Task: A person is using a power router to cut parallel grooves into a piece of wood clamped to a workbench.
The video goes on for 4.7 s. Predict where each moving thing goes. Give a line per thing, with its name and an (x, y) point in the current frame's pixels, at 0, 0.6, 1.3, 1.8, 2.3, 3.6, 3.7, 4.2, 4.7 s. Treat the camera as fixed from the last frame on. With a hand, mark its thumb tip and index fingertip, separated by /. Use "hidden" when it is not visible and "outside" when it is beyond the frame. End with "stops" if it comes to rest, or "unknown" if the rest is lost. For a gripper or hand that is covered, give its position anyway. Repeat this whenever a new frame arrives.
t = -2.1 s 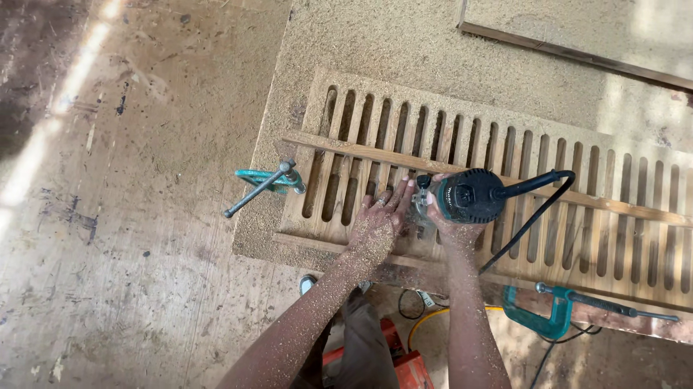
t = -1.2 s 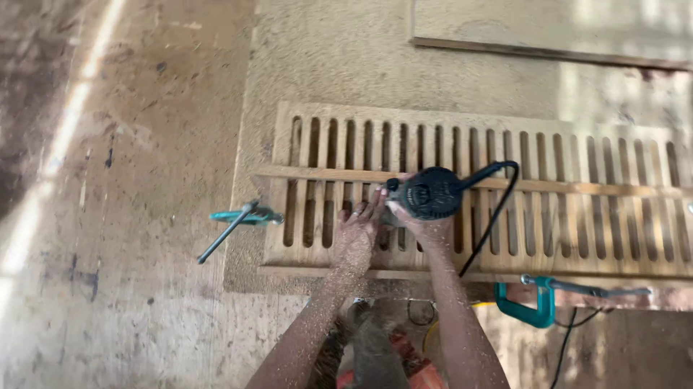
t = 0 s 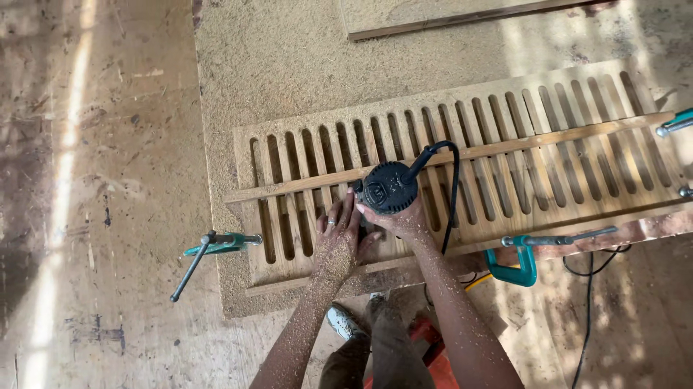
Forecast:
black and teal corded trim router: (386, 190) (373, 189) (384, 211) (383, 196) (389, 203) (394, 206) (393, 208) (400, 227) (404, 231)
left hand: (379, 237)/(359, 198) (383, 284)/(359, 202) (382, 278)/(363, 224) (397, 292)/(399, 245) (367, 284)/(349, 221) (387, 289)/(384, 258) (372, 285)/(364, 253) (377, 280)/(358, 217) (376, 281)/(357, 218)
right hand: (360, 210)/(375, 185) (355, 208)/(367, 185) (358, 237)/(369, 216) (361, 220)/(375, 199) (361, 226)/(377, 197) (366, 224)/(371, 201) (365, 227)/(372, 204) (363, 241)/(374, 215) (363, 243)/(382, 208)

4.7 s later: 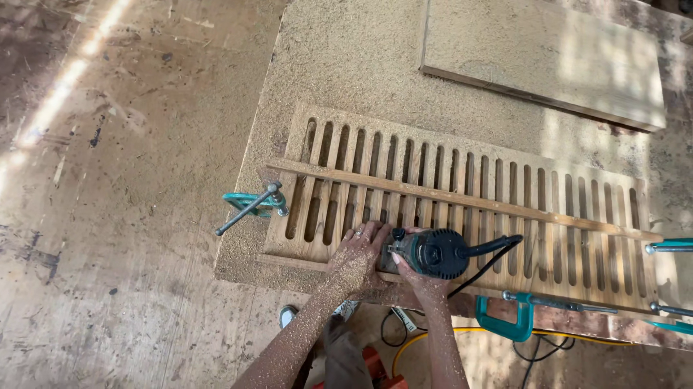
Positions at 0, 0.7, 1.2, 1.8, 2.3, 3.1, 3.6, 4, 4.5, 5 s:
black and teal corded trim router: (429, 254) (429, 257) (432, 240) (433, 207) (432, 207) (426, 245) (431, 205) (431, 187) (427, 179) (440, 180)
left hand: (388, 291)/(390, 226) (386, 291)/(384, 231) (390, 291)/(384, 218) (389, 288)/(387, 216) (398, 294)/(393, 218) (388, 267)/(392, 223) (398, 252)/(400, 212) (405, 242)/(400, 210) (412, 235)/(403, 214) (423, 236)/(411, 217)
right hand: (383, 252)/(415, 226) (388, 256)/(409, 237) (390, 241)/(410, 223) (385, 211)/(417, 188) (396, 213)/(427, 184) (445, 235)/(425, 232) (405, 221)/(426, 202) (405, 183)/(434, 172) (403, 168)/(425, 163) (418, 168)/(434, 163)

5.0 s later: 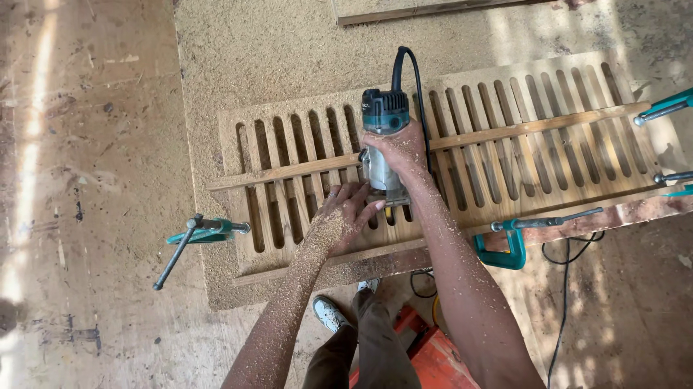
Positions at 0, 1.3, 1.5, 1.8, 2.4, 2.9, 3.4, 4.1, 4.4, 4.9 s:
black and teal corded trim router: (386, 138) (418, 192) (416, 191) (416, 186) (414, 171) (410, 165) (411, 165) (406, 171) (407, 180) (410, 194)
left hand: (383, 204)/(370, 187) (387, 234)/(370, 195) (386, 230)/(369, 195) (378, 220)/(367, 189) (369, 208)/(365, 179) (375, 207)/(365, 177) (383, 207)/(367, 174) (388, 209)/(369, 174) (400, 228)/(371, 181) (406, 255)/(373, 196)
right hand: (357, 135)/(374, 122) (379, 201)/(394, 183) (376, 199)/(387, 186) (371, 191)/(384, 176) (366, 176)/(387, 156) (366, 168)/(383, 152) (374, 170)/(382, 158) (374, 178)/(386, 160) (373, 187)/(382, 173) (383, 202)/(391, 184)

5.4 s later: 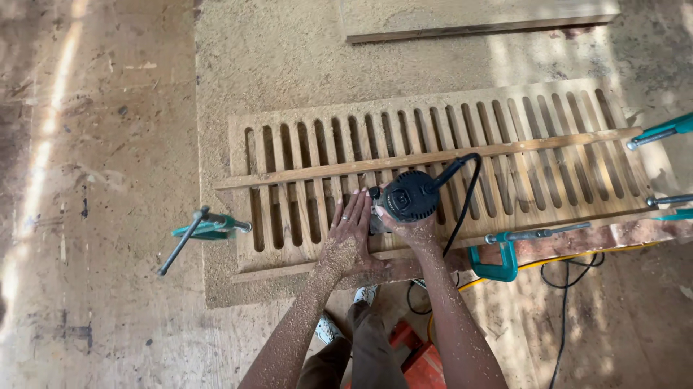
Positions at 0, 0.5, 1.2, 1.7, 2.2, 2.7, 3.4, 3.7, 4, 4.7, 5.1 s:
black and teal corded trim router: (406, 199) (415, 214) (410, 193) (423, 212) (426, 214) (421, 222) (423, 208) (413, 196) (410, 178) (403, 179) (405, 180)
left hand: (398, 257)/(364, 191) (388, 269)/(373, 207) (390, 276)/(387, 250) (387, 268)/(370, 204) (384, 270)/(369, 209) (385, 268)/(370, 211) (388, 267)/(362, 202) (381, 263)/(358, 199) (385, 265)/(362, 202) (389, 269)/(368, 201) (389, 269)/(372, 202)
right hand: (371, 208)/(385, 193) (373, 218)/(393, 196) (370, 207)/(389, 179) (381, 223)/(412, 194) (397, 232)/(429, 199) (381, 233)/(398, 205) (384, 227)/(403, 195) (362, 208)/(400, 174) (358, 196)/(390, 161) (364, 198)/(382, 166) (372, 201)/(403, 153)

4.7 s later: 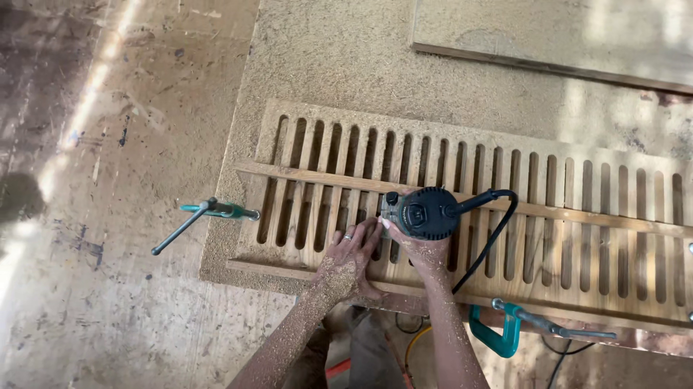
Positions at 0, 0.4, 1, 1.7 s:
black and teal corded trim router: (423, 213) (424, 219) (422, 252) (425, 199)
left hand: (381, 300)/(381, 225) (381, 300)/(384, 227) (383, 281)/(378, 238) (390, 256)/(389, 216)
right hand: (377, 220)/(406, 193) (384, 230)/(431, 190) (381, 265)/(416, 229) (392, 208)/(420, 190)

